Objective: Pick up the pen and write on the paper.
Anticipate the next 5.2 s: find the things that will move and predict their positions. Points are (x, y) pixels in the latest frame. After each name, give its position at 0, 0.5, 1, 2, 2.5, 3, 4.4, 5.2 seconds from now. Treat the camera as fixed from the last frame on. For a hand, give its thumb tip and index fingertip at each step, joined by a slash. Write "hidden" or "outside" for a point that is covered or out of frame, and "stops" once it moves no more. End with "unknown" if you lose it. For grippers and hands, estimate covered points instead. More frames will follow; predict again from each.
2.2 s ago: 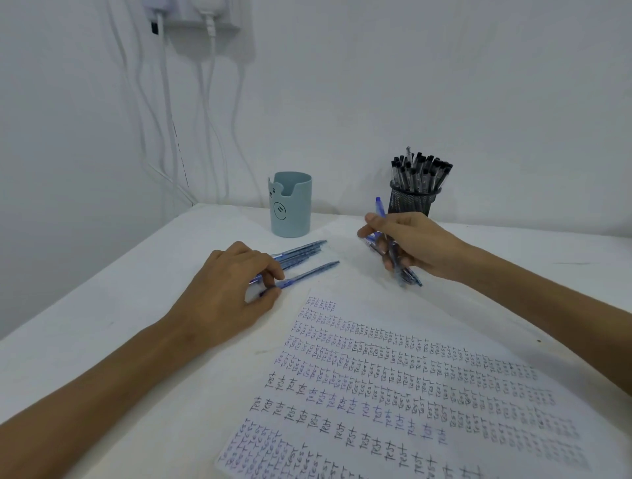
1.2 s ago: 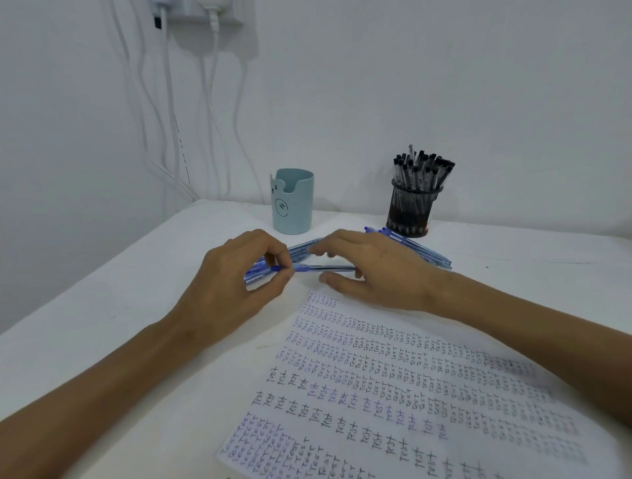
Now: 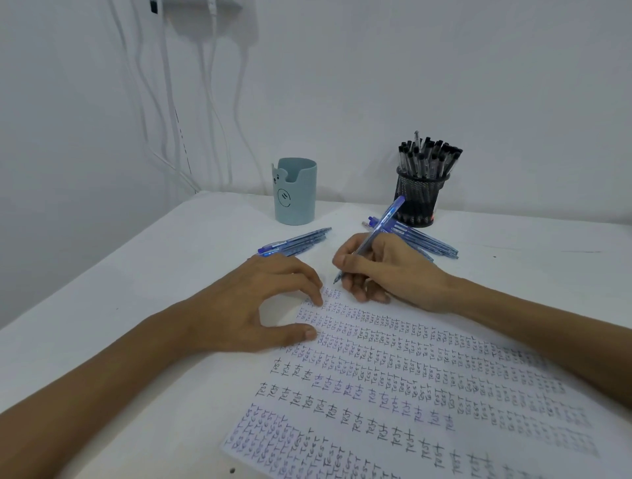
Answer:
blue ballpoint pen: (370, 239) (376, 245) (374, 244) (375, 241) (377, 238) (384, 217) (394, 248) hidden
blue ballpoint pen: hidden hidden hidden hidden (279, 258) (282, 260) (295, 258) (313, 256)
left hand: (317, 331)/(322, 303) (317, 329)/(322, 302) (318, 327)/(323, 301) (318, 328)/(323, 301) (271, 265)/(271, 255) (264, 268)/(262, 266) (280, 261)/(281, 260) (297, 269)/(297, 255)
right hand: (338, 261)/(342, 269) (346, 280)/(351, 286) (346, 279)/(352, 284) (346, 277)/(352, 280) (348, 240)/(350, 245) (382, 181)/(369, 221) (390, 240)/(386, 241) (341, 253)/(340, 253)

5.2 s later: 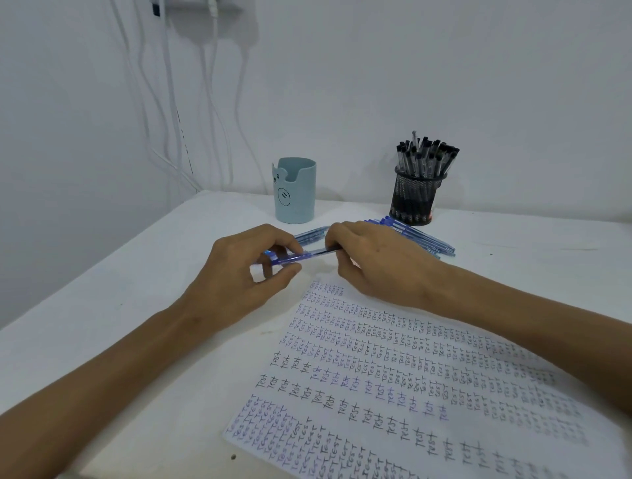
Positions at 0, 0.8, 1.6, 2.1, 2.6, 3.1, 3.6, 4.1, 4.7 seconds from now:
blue ballpoint pen: (310, 255) (370, 235) (374, 246) (373, 246) (372, 244) (375, 242) (383, 234) (376, 241) (401, 231)
left hand: (294, 267)/(295, 254) (316, 317)/(325, 301) stops
right hand: (338, 252)/(336, 252) (361, 210)/(343, 255) (344, 277)/(349, 284) (345, 279)/(350, 285) (345, 277)/(351, 283) (347, 275)/(351, 280) (355, 233)/(352, 263) (373, 212)/(365, 239) (386, 226)/(392, 225)

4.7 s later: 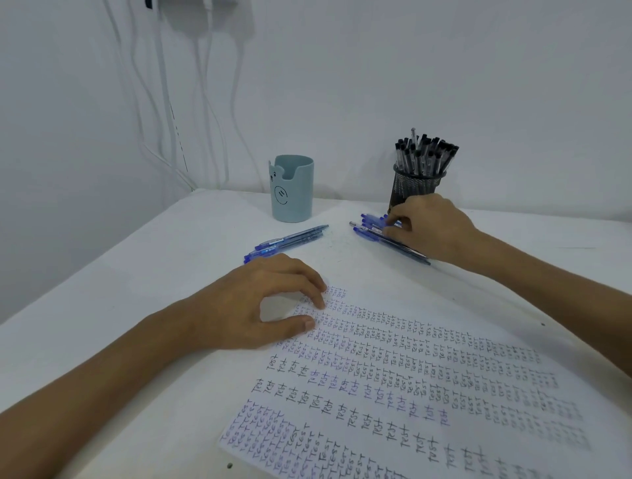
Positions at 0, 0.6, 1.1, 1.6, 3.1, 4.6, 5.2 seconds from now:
blue ballpoint pen: (285, 248) (284, 248) (283, 255) (319, 252) (379, 247) (379, 243) (391, 233)
left hand: (313, 318)/(322, 302) (257, 263)/(255, 260) (260, 269)/(265, 259) (297, 265)/(290, 247) (319, 321)/(329, 300) stops
right hand: (385, 225)/(391, 224) (376, 230)/(379, 233) (362, 240)/(364, 244) (330, 252)/(325, 246) (347, 277)/(351, 283) (346, 274)/(354, 283) (354, 258)/(362, 270)

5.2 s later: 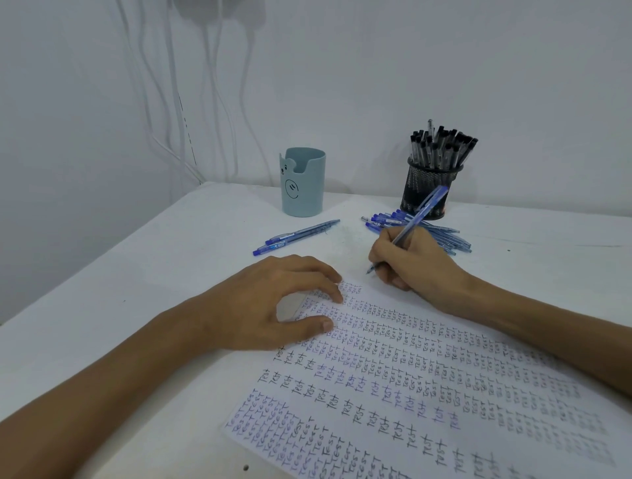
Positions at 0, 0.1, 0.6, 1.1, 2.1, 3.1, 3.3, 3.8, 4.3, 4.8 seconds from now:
blue ballpoint pen: (408, 229) (399, 237) (398, 236) (394, 235) (424, 220) hidden hidden hidden hidden hidden
blue ballpoint pen: (290, 241) (290, 241) (290, 241) (291, 241) (288, 248) (356, 248) (376, 247) (395, 227) (394, 238) (392, 242)
left hand: (333, 319)/(342, 297) (332, 320)/(343, 297) (332, 319)/(341, 297) (269, 255)/(274, 247) (267, 257)/(275, 253) (328, 258)/(318, 244) (321, 265)/(325, 261) (341, 320)/(346, 296) stops
right hand: (368, 254)/(377, 267) (364, 261)/(372, 274) (362, 261)/(370, 274) (364, 226)/(364, 237) (409, 216)/(419, 216) (363, 249)/(359, 250) (342, 275)/(384, 260) (376, 198)/(371, 249) (358, 259)/(367, 267) (363, 275)/(370, 279)

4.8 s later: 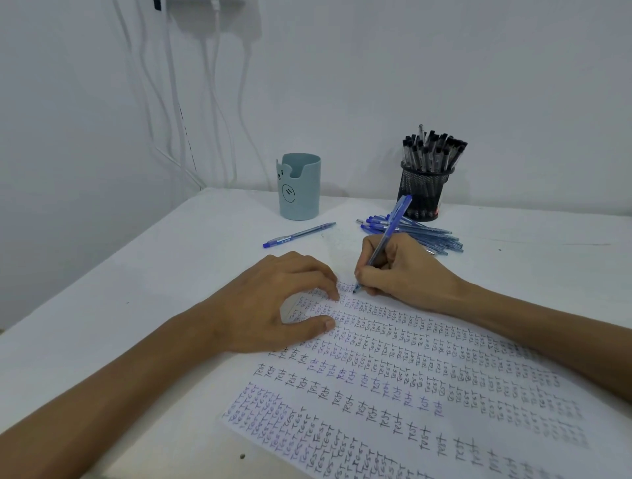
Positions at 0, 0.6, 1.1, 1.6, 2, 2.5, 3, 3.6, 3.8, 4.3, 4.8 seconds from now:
blue ballpoint pen: (383, 243) (382, 241) (383, 239) (384, 241) (384, 239) (386, 239) (385, 239) (394, 228) (382, 238) (414, 209) (406, 227)
blue ballpoint pen: (299, 234) (299, 234) (299, 234) (299, 234) (299, 234) (299, 234) (299, 234) (299, 234) (299, 234) (298, 242) (298, 255)
left hand: (335, 319)/(338, 296) (336, 320)/(339, 296) (335, 319)/(338, 296) (335, 319)/(338, 296) (335, 319)/(338, 296) (335, 319)/(338, 297) (335, 319)/(338, 296) (317, 281)/(322, 270) (293, 265)/(299, 248) (290, 268)/(286, 259) (275, 264)/(282, 262)
right hand: (357, 275)/(363, 279) (359, 271)/(367, 276) (358, 269)/(366, 275) (359, 270)/(366, 276) (360, 268)/(368, 276) (360, 266)/(369, 274) (359, 266)/(367, 274) (372, 221)/(369, 252) (359, 231)/(361, 238) (392, 198)/(406, 223) (389, 226)/(403, 218)

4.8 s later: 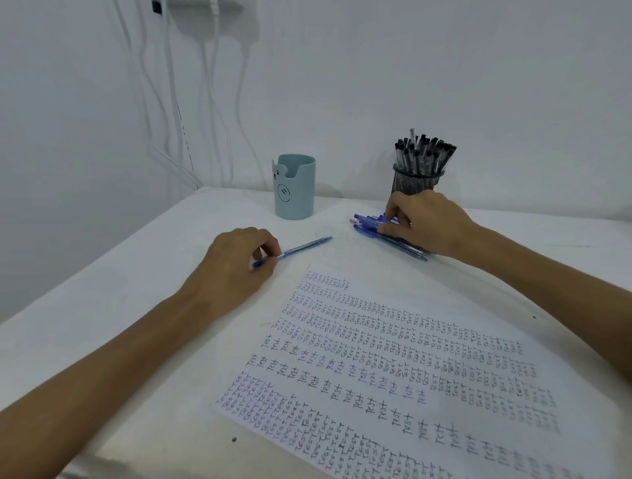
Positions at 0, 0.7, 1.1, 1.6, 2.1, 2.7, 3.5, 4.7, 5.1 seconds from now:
blue ballpoint pen: (291, 252) (322, 253) (380, 227) (388, 215) (381, 235) (382, 243) (382, 240) (384, 237) (398, 228)
left hand: (269, 261)/(276, 259) (299, 257)/(298, 252) (315, 278)/(317, 254) (323, 302)/(329, 279) (323, 309)/(330, 292) (324, 309)/(331, 292) (323, 309)/(330, 293) (323, 309)/(329, 284) (323, 310)/(319, 263)
right hand: (380, 226)/(395, 218) (335, 254)/(326, 242) (340, 235)/(377, 244) (375, 190)/(363, 231) (354, 247)/(351, 258) (352, 272)/(360, 280) (352, 269)/(360, 278) (353, 264)/(362, 273) (369, 216)/(362, 248)

